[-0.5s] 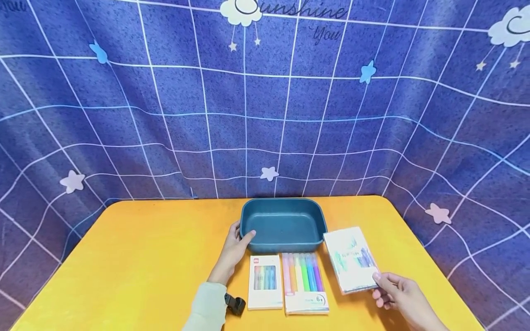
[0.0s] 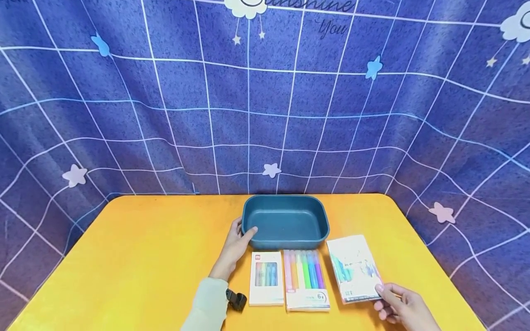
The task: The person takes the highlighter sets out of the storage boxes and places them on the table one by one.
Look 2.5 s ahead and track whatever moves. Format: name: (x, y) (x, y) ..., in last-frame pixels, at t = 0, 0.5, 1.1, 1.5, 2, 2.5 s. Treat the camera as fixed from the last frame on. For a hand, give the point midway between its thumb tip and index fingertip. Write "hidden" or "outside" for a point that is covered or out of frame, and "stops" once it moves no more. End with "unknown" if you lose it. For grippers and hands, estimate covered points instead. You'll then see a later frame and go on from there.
clear pack of blue and purple highlighters: (354, 268) (350, 272) (345, 273) stops
right hand: (368, 293) (363, 294) (358, 291) (357, 292) (357, 294) (361, 298)

